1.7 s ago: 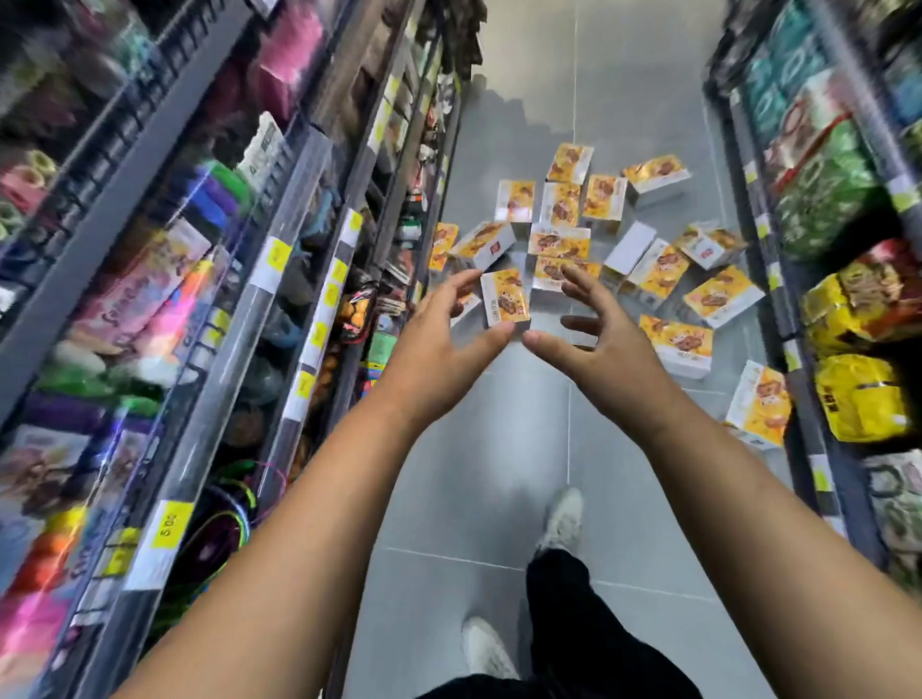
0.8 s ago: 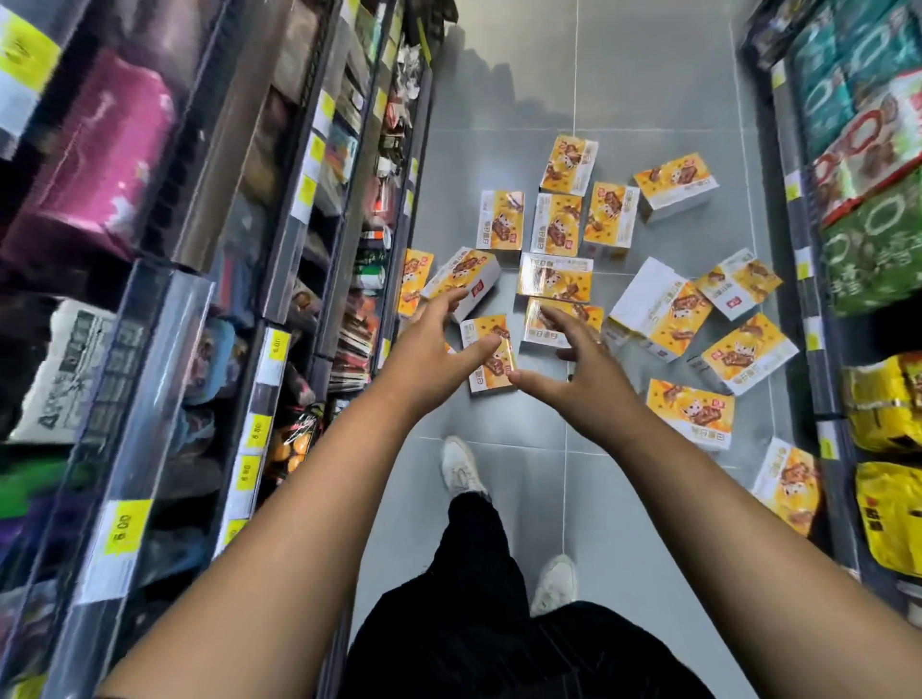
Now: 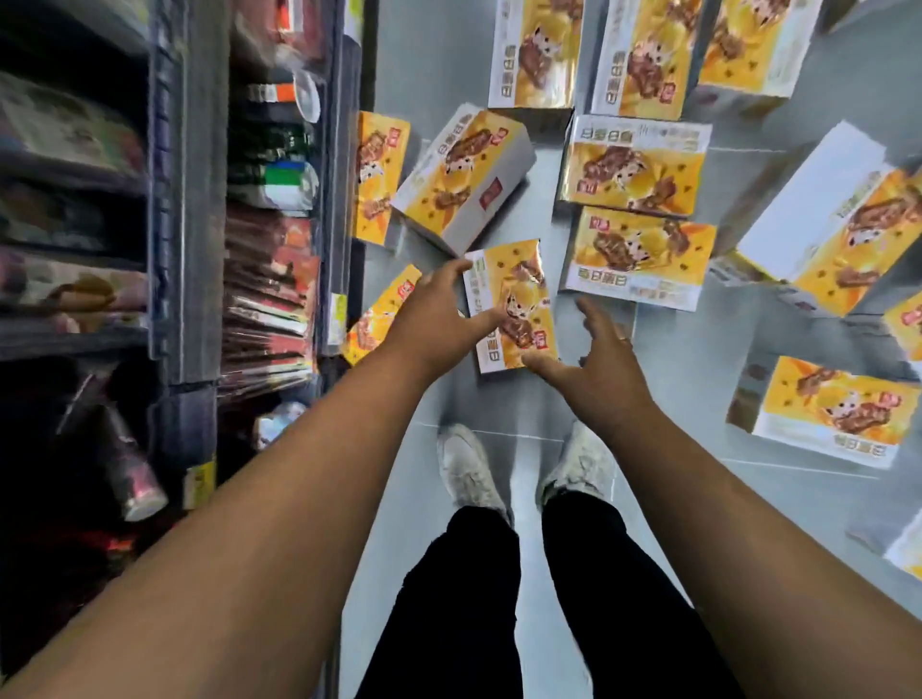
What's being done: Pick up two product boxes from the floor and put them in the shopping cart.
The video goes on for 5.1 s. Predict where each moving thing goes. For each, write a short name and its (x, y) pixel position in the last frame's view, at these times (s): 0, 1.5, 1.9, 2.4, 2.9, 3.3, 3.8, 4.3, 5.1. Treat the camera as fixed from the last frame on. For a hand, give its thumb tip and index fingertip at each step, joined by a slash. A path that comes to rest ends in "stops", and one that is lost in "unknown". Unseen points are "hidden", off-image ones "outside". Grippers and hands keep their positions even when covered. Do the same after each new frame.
yellow and white snack box: (511, 306) (542, 260) outside hidden hidden hidden hidden hidden hidden
left hand: (505, 313)/(472, 263) (523, 256)/(488, 186) outside unknown
right hand: (526, 356)/(577, 298) (557, 305)/(607, 274) outside unknown

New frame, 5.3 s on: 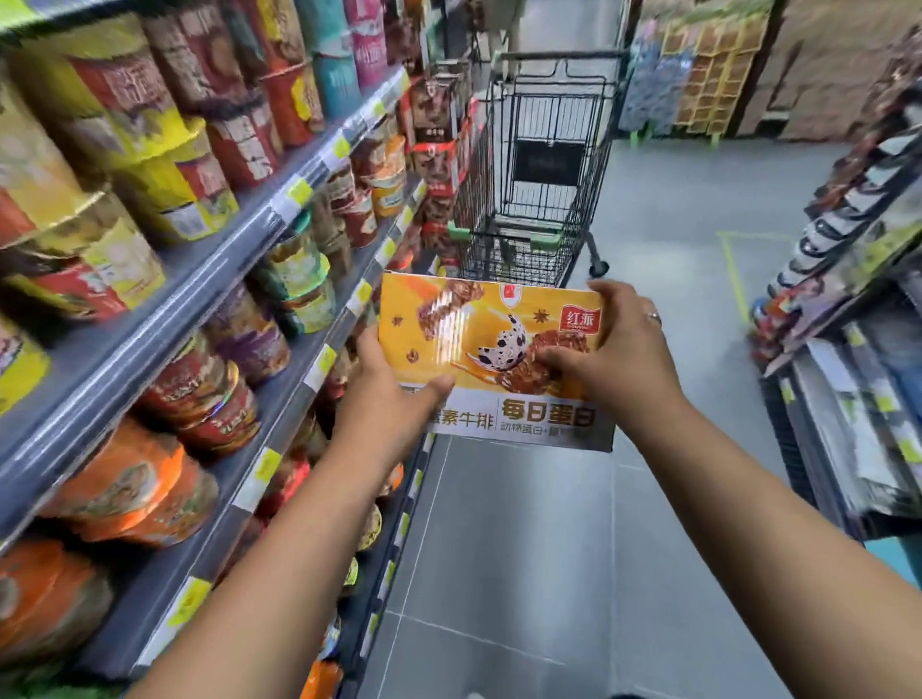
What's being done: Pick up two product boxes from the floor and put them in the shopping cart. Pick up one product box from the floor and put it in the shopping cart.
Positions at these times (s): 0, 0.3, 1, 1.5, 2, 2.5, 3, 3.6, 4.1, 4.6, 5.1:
yellow and white snack box: (497, 360) (520, 290) (519, 193) (519, 177) (525, 194) (516, 227) (521, 227) (518, 223) (517, 214) (509, 210) (509, 210)
left hand: (451, 374)/(383, 322) (496, 263)/(444, 228) (503, 156)/(468, 139) (505, 134)/(480, 123) (514, 156)/(495, 148) (504, 200)/(488, 192) (509, 204)/(489, 204) (509, 205)/(488, 204) (517, 191)/(501, 185) (566, 129)/(565, 114) (670, 118)/(678, 100)
right hand: (540, 349)/(589, 279) (565, 246)/(601, 197) (544, 141)/(567, 113) (538, 123)/(558, 105) (542, 147)/(555, 136) (531, 189)/(542, 179) (532, 201)/(540, 194) (535, 203)/(539, 197) (533, 193)/(541, 185) (569, 132)/(589, 122) (672, 121)/(710, 111)

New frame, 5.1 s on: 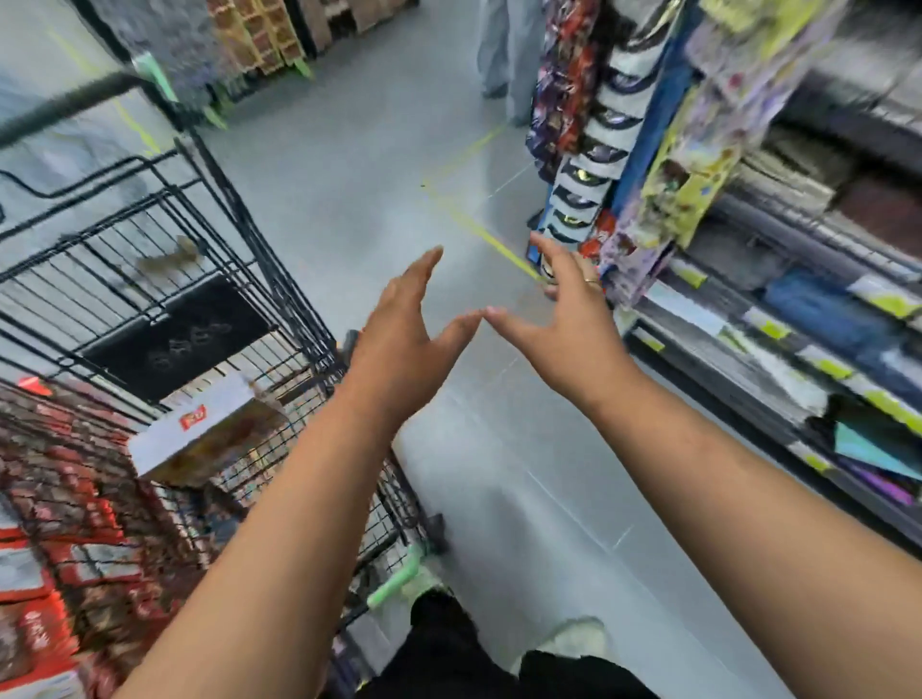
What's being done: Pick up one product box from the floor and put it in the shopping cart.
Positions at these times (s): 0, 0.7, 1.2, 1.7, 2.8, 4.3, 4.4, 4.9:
left hand: (492, 309)/(454, 241) outside unknown
right hand: (499, 309)/(544, 236) outside unknown

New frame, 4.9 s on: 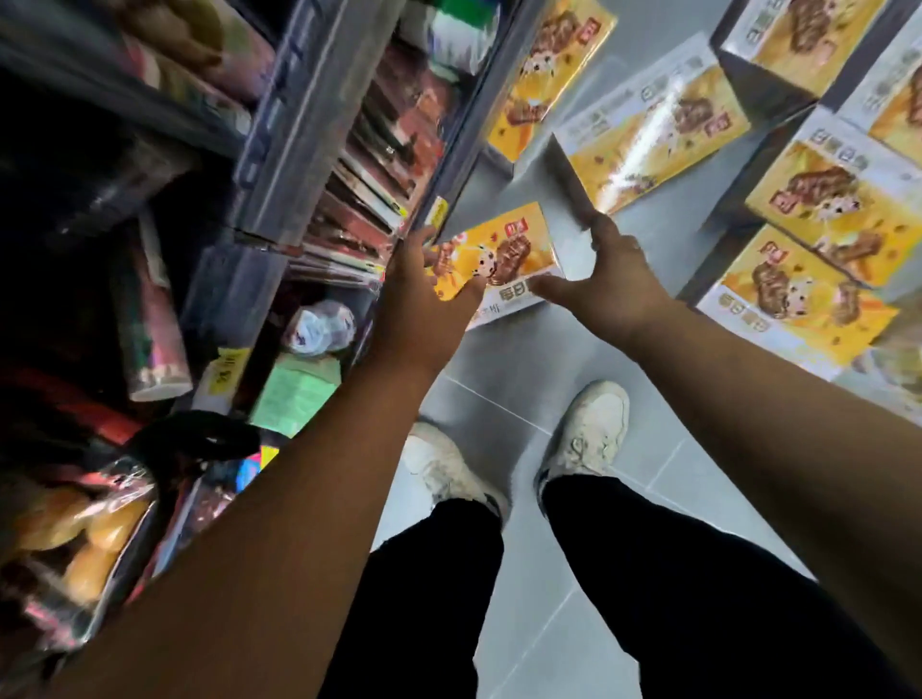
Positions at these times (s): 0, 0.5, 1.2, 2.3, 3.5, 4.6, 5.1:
yellow and white snack box: (493, 264) (486, 268) (536, 308) hidden hidden hidden hidden
left hand: (484, 283)/(431, 235) (484, 292)/(425, 250) (507, 346)/(454, 250) unknown
right hand: (536, 278)/(581, 212) (493, 281)/(520, 211) (561, 335)/(636, 236) unknown

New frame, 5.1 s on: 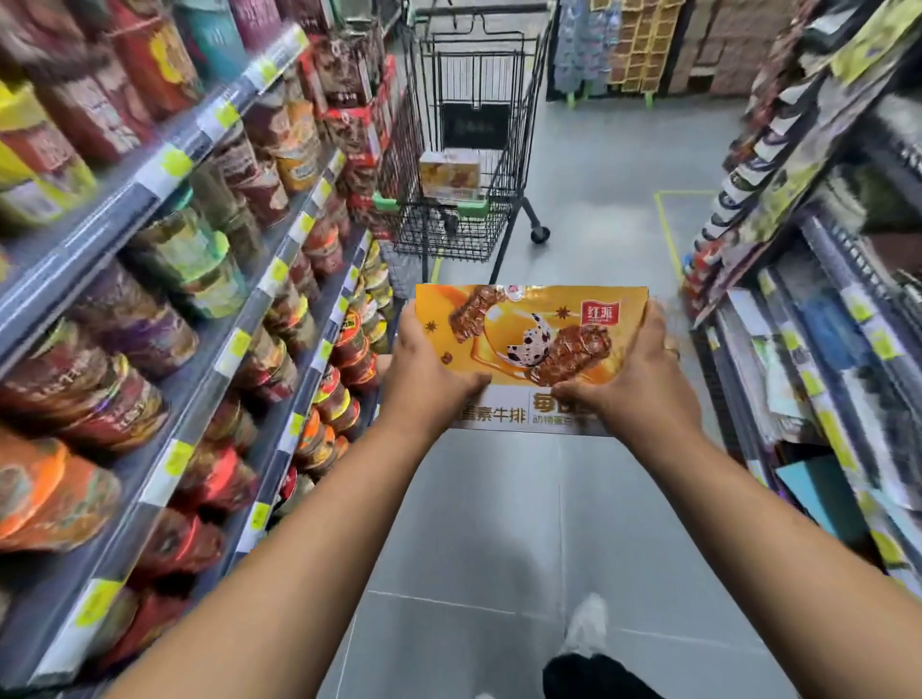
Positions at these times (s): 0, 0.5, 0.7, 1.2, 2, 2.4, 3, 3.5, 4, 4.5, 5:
yellow and white snack box: (530, 357) (482, 167) (459, 139) (433, 103) (445, 136) (444, 160) (447, 170) (446, 164) (446, 164) (446, 164) hidden
left hand: (490, 358)/(410, 289) (457, 181)/(396, 144) (440, 152)/(386, 120) (416, 106)/(379, 80) (432, 132)/(408, 136) (426, 158)/(413, 164) (430, 174)/(416, 177) (454, 119)/(450, 124) (508, 59)/(512, 52) (612, 61)/(626, 44) (741, 115)/(778, 98)
right hand: (549, 377)/(651, 287) (499, 184)/(555, 119) (475, 154)/(523, 99) (445, 115)/(484, 85) (452, 135)/(477, 138) (458, 156)/(472, 169) (465, 175)/(476, 180) (463, 131)/(479, 132) (522, 62)/(544, 58) (620, 66)/(660, 62) (747, 121)/(801, 127)

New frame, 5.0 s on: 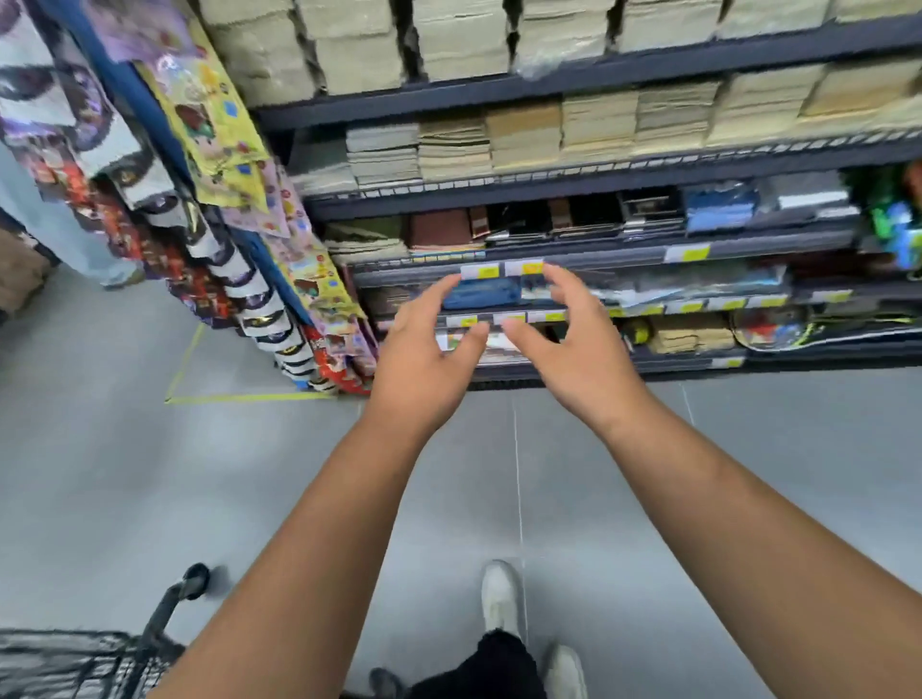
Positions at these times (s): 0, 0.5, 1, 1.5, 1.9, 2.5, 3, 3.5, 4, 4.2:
left hand: (491, 316)/(470, 267) (781, 238)/(787, 186) outside outside outside outside outside outside outside outside
right hand: (514, 313)/(549, 259) (798, 237)/(868, 211) outside outside outside outside outside outside outside outside

